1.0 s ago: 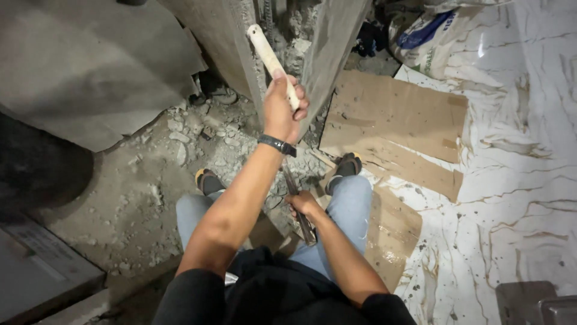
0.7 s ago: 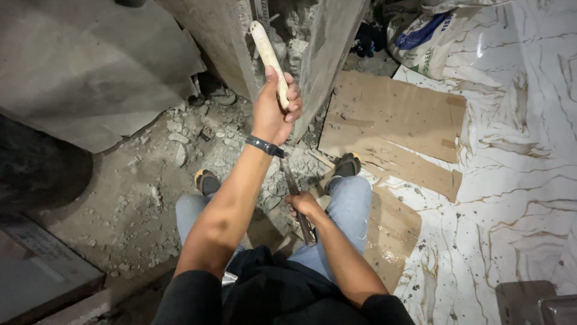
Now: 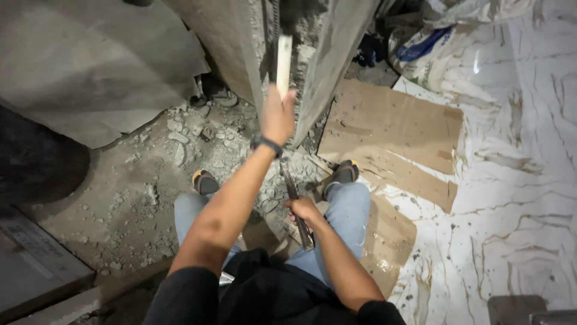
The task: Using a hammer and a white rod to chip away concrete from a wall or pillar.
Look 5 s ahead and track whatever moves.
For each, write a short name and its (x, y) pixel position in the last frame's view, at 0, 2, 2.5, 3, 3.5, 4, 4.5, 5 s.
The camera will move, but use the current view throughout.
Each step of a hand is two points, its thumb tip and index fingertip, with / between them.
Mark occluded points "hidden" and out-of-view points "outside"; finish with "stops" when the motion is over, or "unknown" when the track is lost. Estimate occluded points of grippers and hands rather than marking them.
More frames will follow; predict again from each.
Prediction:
white rod: (283, 74) hidden hidden (222, 203) (207, 209) (235, 157) (239, 172) (209, 226)
claw hammer: (294, 199) (303, 211) (306, 212) (320, 211) (293, 207) (294, 205) (297, 213) (309, 212)
right hand: (285, 205)/(289, 209) (293, 215)/(301, 218) (294, 213)/(303, 217) (305, 205)/(301, 203) (283, 213)/(294, 213) (285, 211)/(295, 210) (285, 215)/(296, 215) (299, 215)/(304, 220)

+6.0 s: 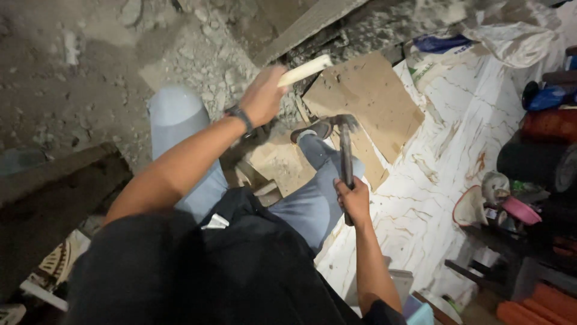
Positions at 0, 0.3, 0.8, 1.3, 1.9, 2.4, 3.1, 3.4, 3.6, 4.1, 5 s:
white rod: (298, 73) (317, 55) (321, 52) (327, 50) (324, 78) (324, 76) (324, 71) (326, 70) (330, 75) (330, 71) (326, 75)
claw hammer: (346, 162) (349, 163) (368, 114) (344, 143) (360, 163) (375, 167) (378, 150) (356, 117) (353, 141) (357, 148) (363, 131)
left hand: (287, 85)/(287, 70) (301, 70)/(305, 51) (297, 66)/(307, 46) (300, 60)/(302, 48) (305, 89)/(307, 81) unknown
right hand: (337, 181)/(340, 189) (338, 183)/(339, 190) (350, 135)/(344, 144) (327, 164)/(330, 176) (344, 181)/(341, 196) (342, 178)/(346, 184) (365, 166)/(348, 169) (359, 128)/(340, 142) (355, 150)/(336, 161) (356, 163)/(340, 174) (363, 142)/(342, 152)

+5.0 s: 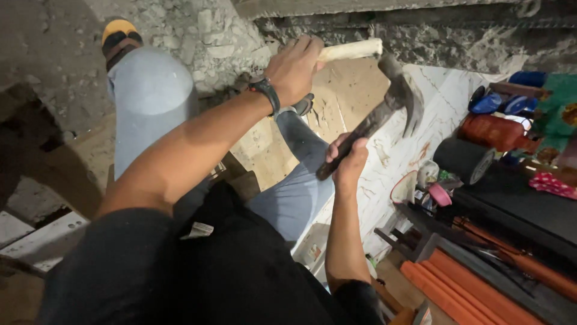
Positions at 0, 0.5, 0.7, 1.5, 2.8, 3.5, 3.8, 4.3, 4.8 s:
white rod: (341, 52) (346, 51) (345, 52) (343, 41) (319, 67) (343, 54) stops
claw hammer: (368, 126) (364, 145) (366, 141) (403, 80) (392, 110) (310, 181) (326, 165) (328, 155) (349, 158)
left hand: (316, 65)/(317, 48) (321, 62)/(326, 50) (322, 65)/(325, 54) (329, 56)/(323, 50) (297, 68)/(293, 66) (321, 62)/(328, 50) (320, 64)/(325, 54) (319, 66)/(323, 57) (321, 65)/(322, 58)
right hand: (366, 138)/(340, 144) (354, 159)/(333, 165) (352, 159)/(334, 161) (405, 114)/(420, 124) (381, 137)/(390, 148) (300, 199)/(310, 210) (313, 183)/(324, 196) (325, 174)/(338, 169) (348, 158)/(361, 149)

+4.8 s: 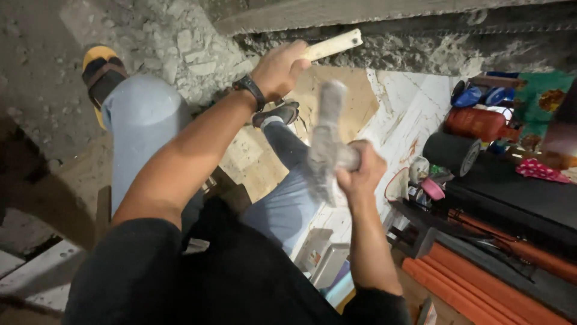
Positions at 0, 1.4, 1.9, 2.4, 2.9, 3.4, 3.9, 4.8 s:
white rod: (323, 50) (325, 37) (329, 39) (328, 35) (315, 43) (317, 43) (315, 48) (310, 56)
claw hammer: (337, 155) (320, 164) (320, 133) (319, 128) (333, 106) (354, 93) (348, 95) (312, 163)
left hand: (302, 63)/(301, 56) (310, 55)/(308, 52) (305, 59)/(307, 58) (294, 63)/(300, 54) (299, 64)/(308, 52) (297, 60)/(301, 59) (299, 57)/(302, 63) (295, 66)/(299, 52)
right hand: (336, 156)/(348, 145) (308, 180)/(310, 191) (324, 156)/(339, 147) (324, 149)/(346, 138) (334, 138)/(354, 136) (348, 118)/(366, 131) (348, 118)/(368, 130) (309, 178)/(308, 190)

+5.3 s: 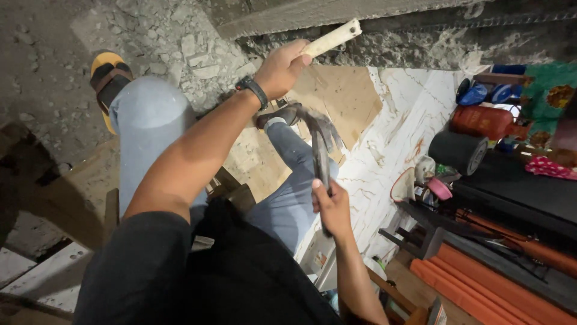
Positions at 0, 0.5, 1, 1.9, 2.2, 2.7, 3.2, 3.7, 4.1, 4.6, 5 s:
white rod: (323, 43) (321, 42) (314, 47) (316, 47) (316, 46) (317, 44) (313, 40) (263, 18) (298, 47) (318, 39) (322, 47)
claw hammer: (322, 167) (359, 90) (347, 97) (305, 164) (316, 165) (328, 154) (343, 130) (295, 167) (267, 172) (272, 169) (280, 167)
left hand: (304, 61)/(310, 53) (304, 59)/(303, 49) (297, 59)/(294, 50) (297, 61)/(306, 51) (297, 62)/(306, 50) (295, 58)/(303, 46) (298, 54)/(299, 47) (249, 28)/(245, 21) (276, 54)/(282, 41) (298, 52)/(306, 39) (301, 55)/(310, 43)
right hand: (316, 183)/(316, 196) (348, 116)/(356, 121) (343, 118)/(348, 132) (301, 183)/(300, 198) (313, 184)/(322, 175) (326, 161)/(349, 151) (342, 134)/(357, 138) (290, 180)/(294, 188) (266, 190)/(276, 195) (268, 188)/(279, 198) (277, 183)/(278, 193)

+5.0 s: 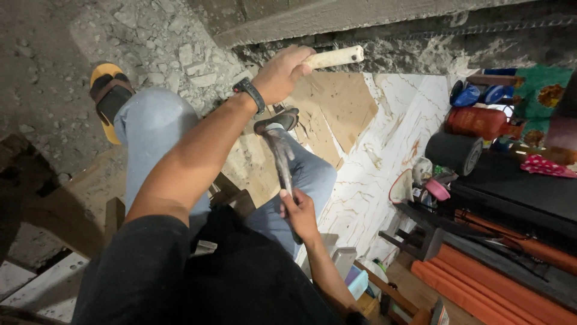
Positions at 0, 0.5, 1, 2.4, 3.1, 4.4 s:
white rod: (325, 60) (328, 55) (328, 61) (330, 55) (329, 58) (310, 54)
claw hammer: (285, 176) (297, 167) (345, 135) (331, 162) (351, 122) (347, 132)
left hand: (304, 68)/(313, 55) (306, 65)/(315, 50) (309, 67)/(313, 51) (304, 70)/(316, 52) (307, 68)/(312, 50) (286, 68)/(279, 67)
right hand: (282, 192)/(283, 202) (296, 190)/(299, 192) (342, 154)/(349, 164) (332, 177)/(357, 163) (347, 146)/(361, 159) (338, 141)/(342, 159)

